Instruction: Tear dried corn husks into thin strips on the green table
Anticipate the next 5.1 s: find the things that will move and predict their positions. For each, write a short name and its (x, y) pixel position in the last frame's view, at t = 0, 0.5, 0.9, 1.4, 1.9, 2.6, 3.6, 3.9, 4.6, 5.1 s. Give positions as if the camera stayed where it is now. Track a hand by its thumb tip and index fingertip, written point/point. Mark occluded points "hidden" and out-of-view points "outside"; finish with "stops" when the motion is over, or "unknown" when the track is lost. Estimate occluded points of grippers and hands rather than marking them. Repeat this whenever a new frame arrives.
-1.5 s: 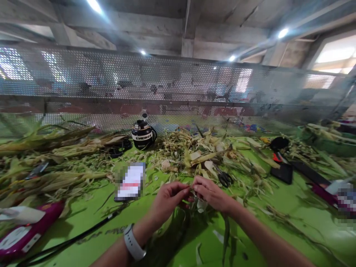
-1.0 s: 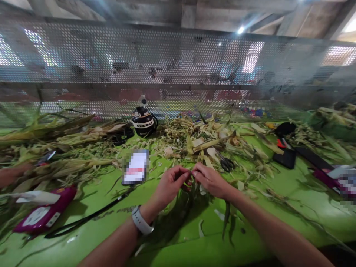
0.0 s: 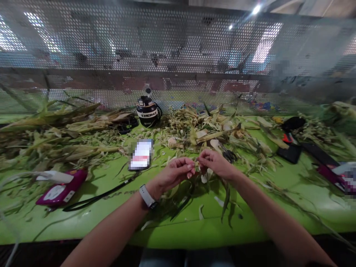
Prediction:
thin pale corn husk strip: (196, 164) (191, 159) (190, 159) (192, 163) (197, 160) (196, 166) (198, 162) (195, 163) (197, 153) (204, 151)
left hand: (194, 166)/(192, 165) (183, 157)/(183, 155) (185, 158)/(184, 155) (190, 162)/(190, 162) (193, 159)/(190, 161) (198, 165)/(193, 168) (196, 163)/(192, 164) (195, 164)/(193, 165) (191, 159)/(191, 156) (197, 163)/(196, 154)
right hand: (196, 159)/(200, 163) (222, 145)/(221, 144) (224, 141)/(225, 141) (195, 163)/(188, 166) (203, 157)/(205, 162) (197, 166)/(200, 166) (208, 155)/(205, 152) (195, 163)/(196, 167) (205, 152)/(206, 157) (209, 149)/(209, 153)

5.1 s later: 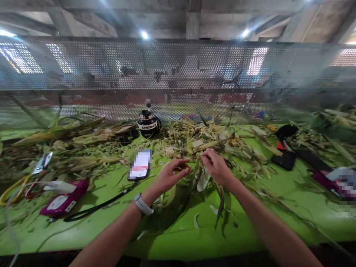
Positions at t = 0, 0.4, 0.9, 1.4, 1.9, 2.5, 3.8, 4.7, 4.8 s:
thin pale corn husk strip: (197, 159) (201, 168) (186, 158) (174, 169) (182, 169) (190, 158) (190, 165) stops
left hand: (191, 171)/(191, 163) (204, 182)/(199, 187) (180, 157)/(181, 156) (166, 172)/(169, 169) (176, 171)/(172, 173) (186, 157)/(183, 151) (189, 167)/(182, 148) (191, 168)/(191, 164) (190, 168)/(190, 163)
right hand: (202, 157)/(202, 162) (202, 157)/(203, 161) (223, 141)/(223, 146) (211, 148)/(211, 152) (206, 152)/(208, 157) (199, 158)/(199, 162) (193, 166)/(195, 169) (193, 172)/(194, 176) (193, 172)/(195, 176)

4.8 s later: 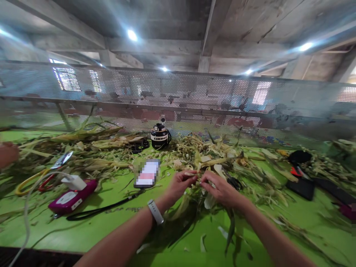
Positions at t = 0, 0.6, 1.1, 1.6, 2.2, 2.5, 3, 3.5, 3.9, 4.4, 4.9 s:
thin pale corn husk strip: (198, 177) (195, 171) (199, 175) (199, 175) (194, 173) (194, 173) (194, 172) (196, 175) (196, 173) (193, 173) (194, 169)
left hand: (199, 179)/(198, 175) (197, 176)/(195, 170) (200, 180)/(200, 175) (202, 180)/(200, 177) (199, 177)/(195, 166) (198, 177)/(194, 166) (196, 175)/(192, 167) (196, 175)/(196, 176) (196, 176)/(194, 175) (194, 174)/(193, 174) (195, 172)/(193, 178)
right hand: (201, 184)/(203, 189) (203, 176)/(203, 179) (202, 176)/(202, 180) (201, 175)/(199, 168) (199, 180)/(194, 178) (201, 180)/(194, 177) (199, 179)/(195, 177) (201, 177)/(197, 176) (198, 179)/(195, 178) (194, 184)/(189, 183) (199, 179)/(200, 172)

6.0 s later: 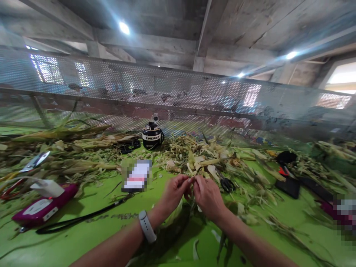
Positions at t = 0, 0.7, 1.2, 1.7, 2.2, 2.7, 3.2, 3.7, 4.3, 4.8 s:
left hand: (197, 179)/(194, 185) (191, 183)/(185, 192) (194, 180)/(187, 190) (191, 178)/(186, 185) (187, 174)/(186, 179) (187, 175)/(185, 181) (186, 174)/(184, 179) (193, 183)/(188, 188) (193, 184)/(188, 190) (195, 187)/(188, 193)
right hand: (195, 181)/(193, 185) (195, 184)/(193, 191) (196, 183)/(194, 189) (193, 182)/(192, 177) (194, 201)/(196, 196) (193, 195)/(197, 192) (193, 192)/(196, 193) (192, 187)/(196, 189) (201, 182)/(201, 185) (201, 175)/(202, 179)

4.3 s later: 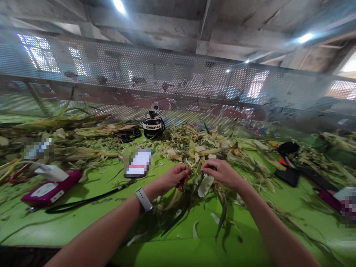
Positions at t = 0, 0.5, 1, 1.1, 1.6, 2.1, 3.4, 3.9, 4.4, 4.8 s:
thin pale corn husk strip: (195, 169) (196, 167) (195, 164) (196, 164) (197, 160) (190, 166) (194, 162) (197, 170) (198, 170) (189, 163)
left hand: (194, 172)/(188, 177) (195, 175)/(188, 180) (193, 172)/(186, 177) (192, 172)/(186, 177) (191, 170)/(184, 175) (191, 167)/(188, 172) (191, 167)/(187, 173) (194, 180)/(191, 186) (195, 174)/(191, 179) (185, 163)/(182, 169)
right hand: (201, 170)/(202, 173) (202, 163)/(203, 167) (203, 162)/(204, 167) (204, 161)/(205, 165) (207, 157)/(209, 161) (196, 168)/(198, 172) (200, 163)/(202, 165) (201, 167)/(204, 169) (195, 175)/(198, 177) (190, 170)/(194, 176)

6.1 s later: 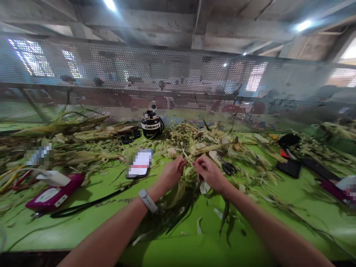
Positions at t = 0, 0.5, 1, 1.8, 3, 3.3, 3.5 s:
left hand: (185, 162)/(183, 170) (186, 161)/(184, 170) (187, 162)/(186, 170) (187, 161)/(184, 168) (191, 168)/(189, 174) (190, 164)/(188, 170) (190, 164)/(189, 169)
right hand: (193, 163)/(196, 167) (194, 168)/(198, 175) (197, 167)/(200, 174) (197, 164)/(198, 170) (192, 172)/(195, 177) stops

